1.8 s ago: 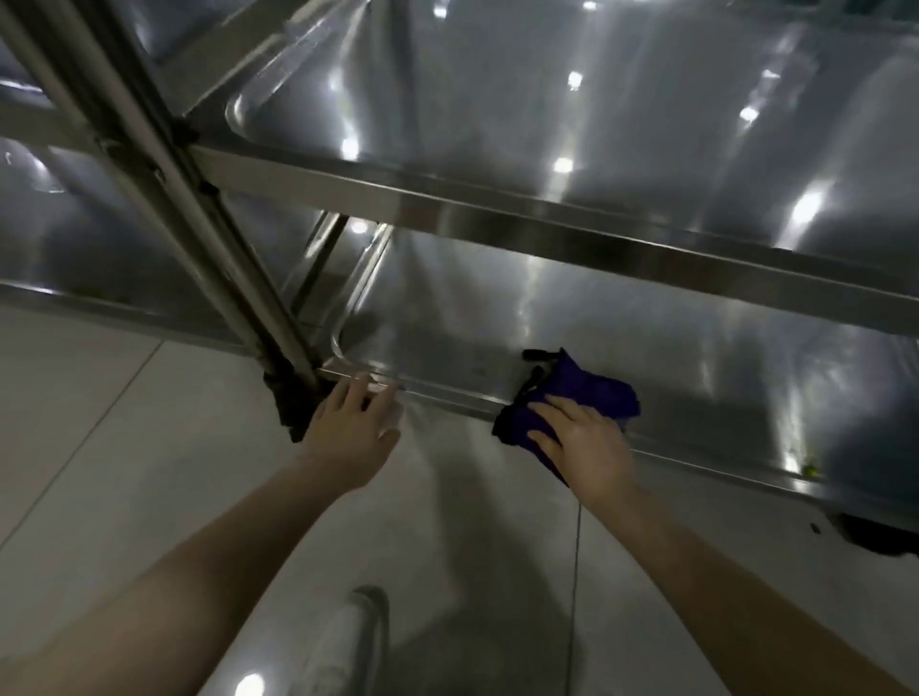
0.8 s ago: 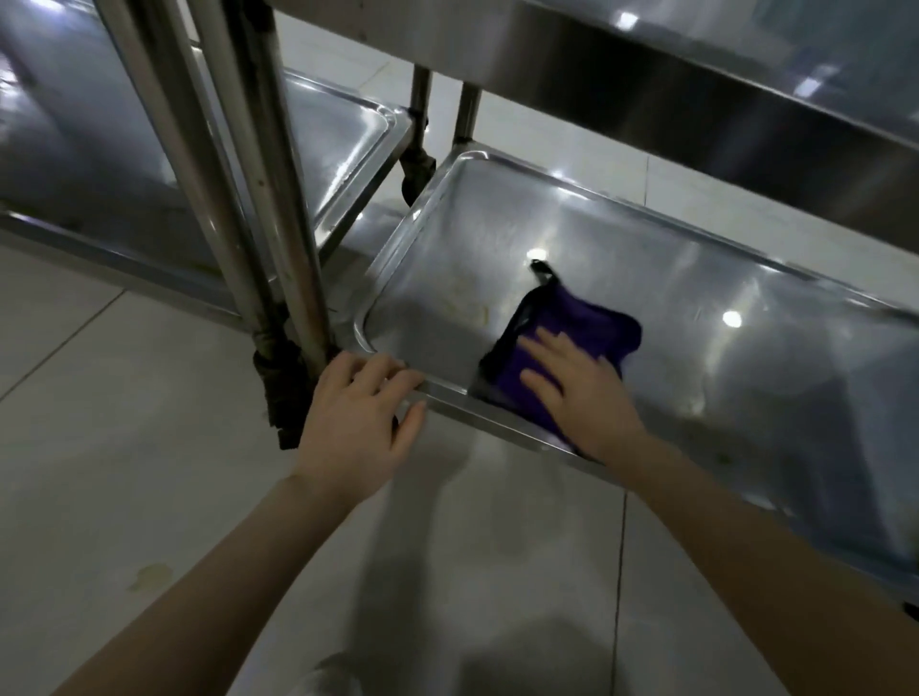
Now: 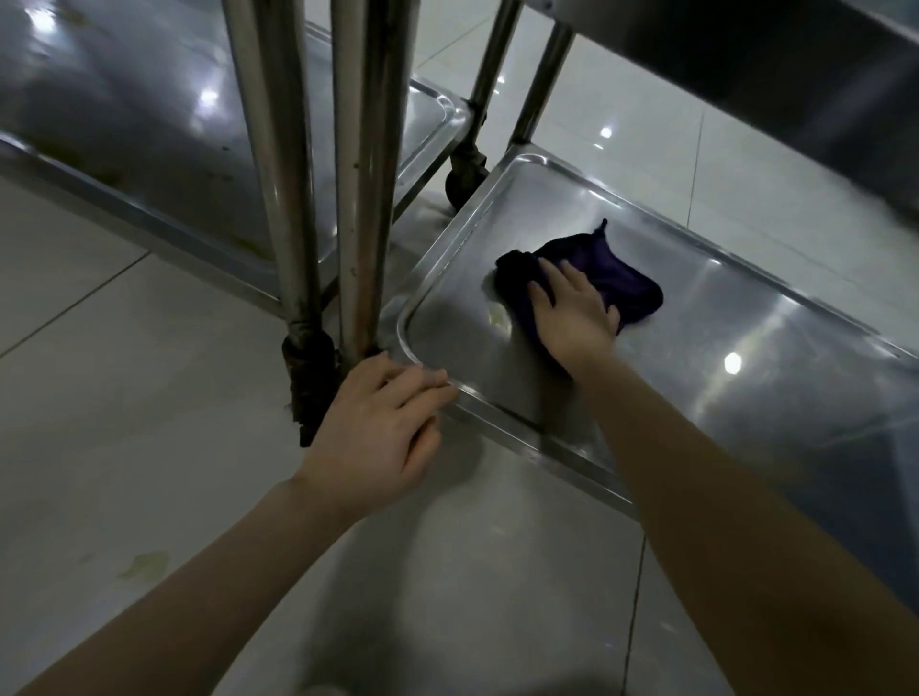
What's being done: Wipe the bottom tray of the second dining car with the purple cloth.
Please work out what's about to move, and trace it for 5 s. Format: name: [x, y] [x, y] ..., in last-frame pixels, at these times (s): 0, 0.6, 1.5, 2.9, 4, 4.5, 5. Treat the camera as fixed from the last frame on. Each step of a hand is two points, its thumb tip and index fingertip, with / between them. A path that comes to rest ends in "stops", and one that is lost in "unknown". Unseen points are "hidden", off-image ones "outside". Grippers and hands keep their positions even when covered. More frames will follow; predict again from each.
purple cloth: [576, 288] [549, 263] [528, 360] [756, 521] [847, 498] [878, 479] [906, 560]
left hand: [435, 413]/[450, 388] [419, 414]/[437, 394] [430, 414]/[439, 399] [615, 436]/[606, 404] [726, 487]/[724, 464] [730, 494]/[728, 462] [745, 504]/[728, 464]
right hand: [533, 282]/[540, 260] [506, 249]/[512, 230] [503, 397]/[489, 359] [719, 536]/[715, 491] [807, 492]/[807, 460] [839, 444]/[846, 425] [864, 555]/[855, 518]

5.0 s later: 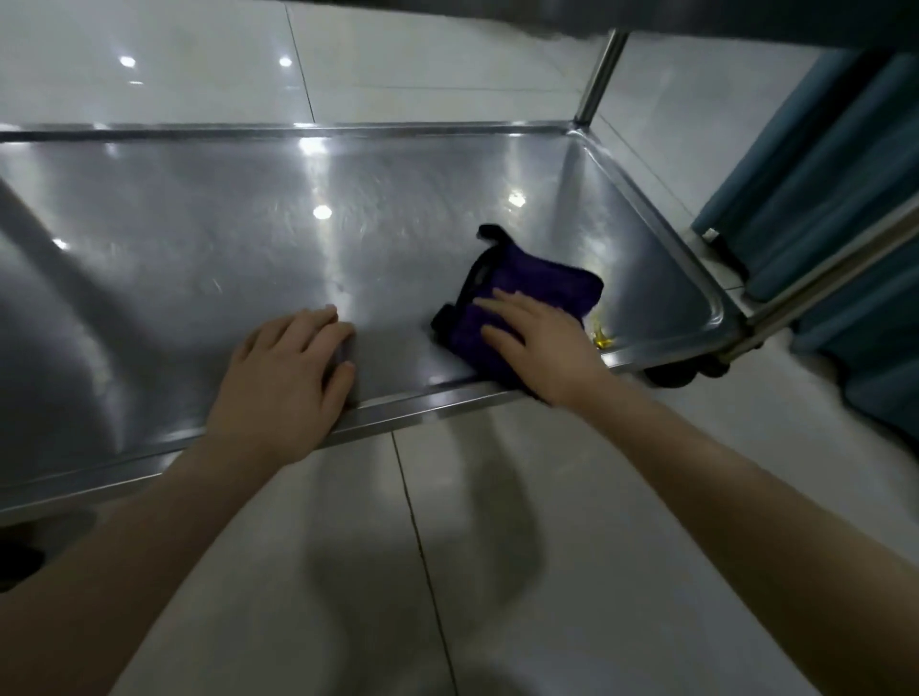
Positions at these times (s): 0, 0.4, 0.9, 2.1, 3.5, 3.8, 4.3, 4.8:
purple cloth: [517, 304] [562, 314] [606, 256] [637, 332] [611, 334] [605, 266] [665, 291] [607, 279]
left hand: [348, 364]/[344, 333] [355, 365]/[347, 334] [514, 354]/[509, 324] [467, 425]/[485, 377] [527, 369]/[517, 354] [535, 354]/[526, 318] stops
right hand: [485, 325]/[478, 297] [533, 335]/[525, 304] [568, 259]/[567, 240] [594, 341]/[586, 319] [604, 363]/[571, 333] [589, 282]/[565, 261] [641, 311]/[618, 284] [598, 311]/[569, 284]

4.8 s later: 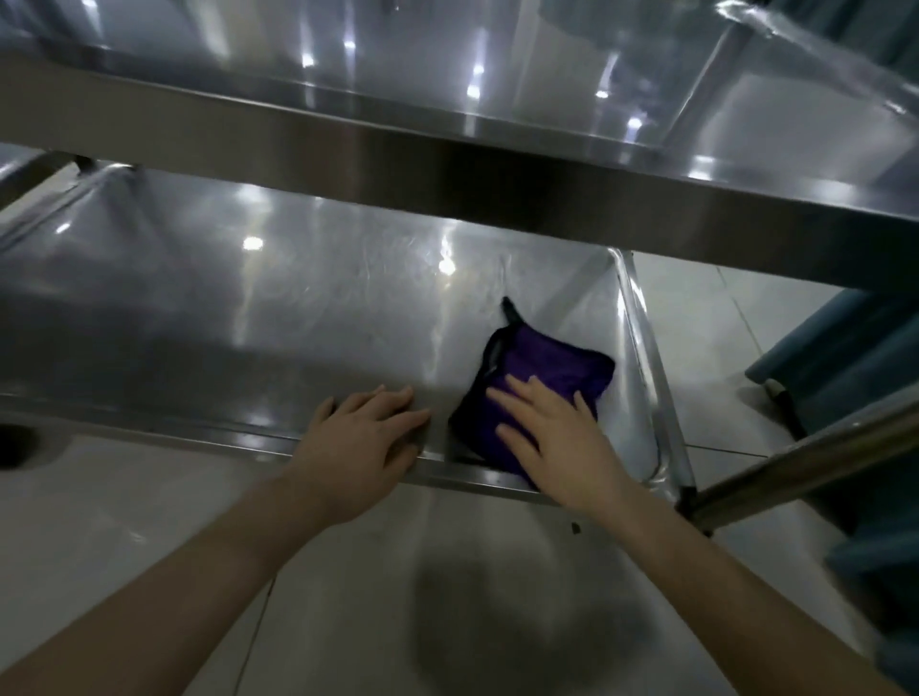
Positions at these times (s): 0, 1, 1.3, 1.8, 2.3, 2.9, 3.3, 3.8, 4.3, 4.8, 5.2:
purple cloth: [530, 393] [605, 347] [420, 309] [533, 359] [634, 420] [640, 428] [358, 359] [570, 382] [423, 310] [293, 284] [437, 369]
left hand: [416, 441]/[432, 405] [377, 442]/[390, 396] [378, 442]/[391, 395] [381, 441]/[391, 393] [346, 447]/[360, 418] [268, 412]/[294, 390] [258, 378]/[277, 332] [245, 383]/[262, 337] [136, 367]/[160, 339] [112, 356]/[141, 331] [60, 365]/[107, 337]
right hand: [504, 421]/[494, 385] [560, 335]/[572, 318] [382, 335]/[380, 310] [484, 373]/[490, 342] [588, 430]/[597, 399] [587, 430]/[605, 402] [303, 385]/[319, 348] [519, 352]/[543, 335] [398, 318]/[408, 296] [247, 294]/[266, 271] [408, 369]/[431, 341]

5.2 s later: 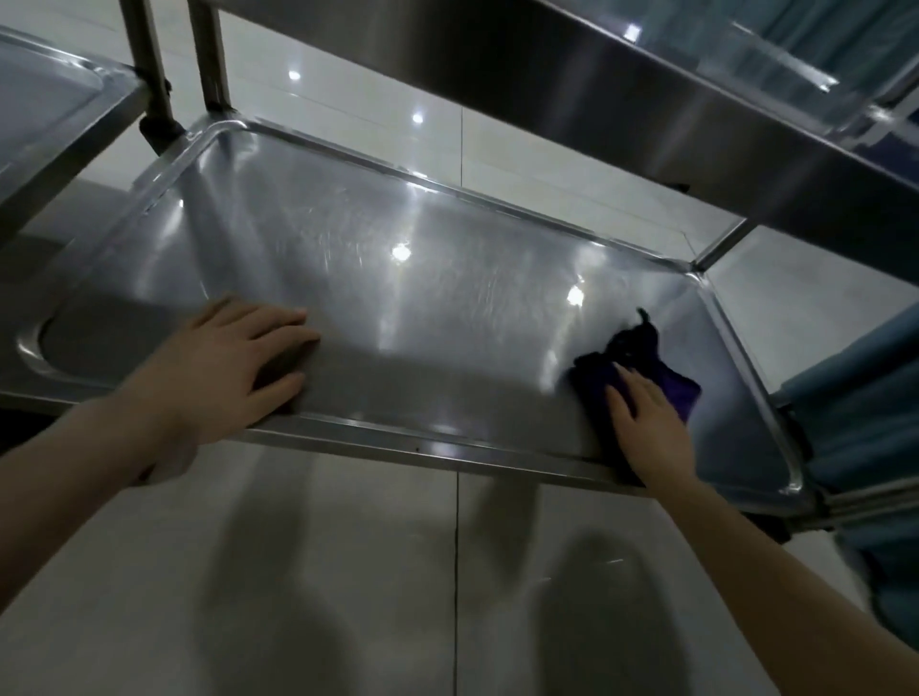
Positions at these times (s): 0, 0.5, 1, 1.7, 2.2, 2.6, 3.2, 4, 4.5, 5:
purple cloth: [633, 390] [418, 349] [374, 332] [284, 313] [534, 346] [237, 227] [346, 219] [174, 193] [265, 341] [343, 360]
left hand: [304, 377]/[307, 342] [284, 376]/[282, 337] [257, 342]/[256, 323] [145, 278]/[155, 254] [137, 272]/[152, 248] [120, 261]/[145, 246] [113, 256]/[124, 229] [65, 234]/[76, 202] [82, 244]/[105, 216] [131, 265]/[138, 236]
right hand: [608, 389]/[613, 362] [393, 378]/[394, 336] [328, 359]/[331, 317] [228, 350]/[227, 304] [508, 350]/[514, 327] [184, 259]/[185, 228] [299, 214]/[305, 195] [129, 222]/[122, 189] [255, 389]/[235, 353] [326, 412]/[312, 371]

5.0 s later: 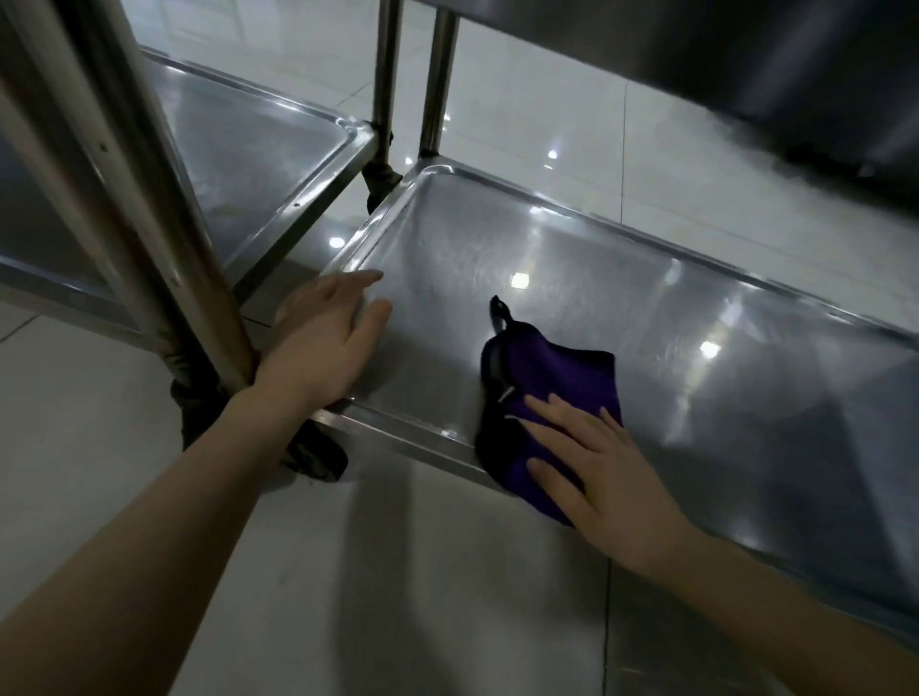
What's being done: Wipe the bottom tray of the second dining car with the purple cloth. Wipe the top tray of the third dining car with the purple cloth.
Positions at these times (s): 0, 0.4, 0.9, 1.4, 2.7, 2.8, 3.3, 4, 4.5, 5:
purple cloth: [547, 410] [480, 348] [713, 439] [677, 498] hidden hidden hidden hidden hidden hidden
left hand: [380, 298]/[378, 270] [388, 313]/[380, 279] [500, 399]/[490, 356] [495, 533]/[479, 460] unknown
right hand: [530, 461]/[511, 414] [443, 385]/[435, 342] [655, 446]/[658, 406] [640, 571]/[619, 505] unknown

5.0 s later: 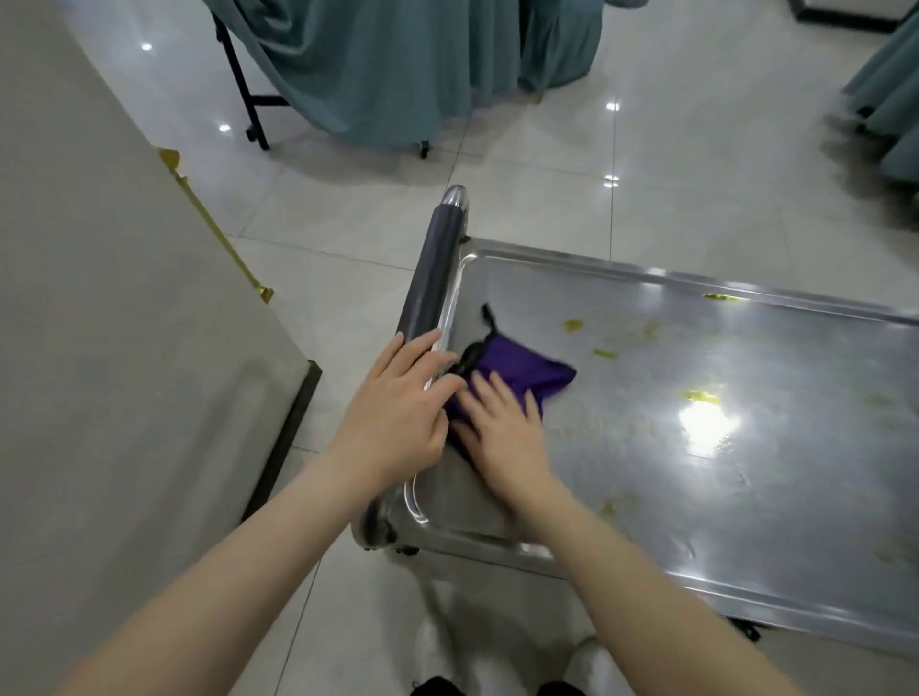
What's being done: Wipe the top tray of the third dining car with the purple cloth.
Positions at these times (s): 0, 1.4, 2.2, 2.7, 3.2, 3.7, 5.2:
purple cloth: [505, 380] [613, 409] [696, 526] [743, 454] [780, 398] [839, 419] outside
left hand: [438, 408]/[457, 384] [512, 472]/[507, 416] [581, 459]/[566, 415] [611, 470]/[600, 420] [645, 469]/[628, 423] [720, 475]/[707, 426] [877, 517]/[854, 476]
right hand: [456, 422]/[458, 383] [572, 435]/[577, 400] [657, 578]/[653, 526] [702, 491]/[704, 450] [732, 418]/[735, 386] [792, 445]/[790, 410] outside

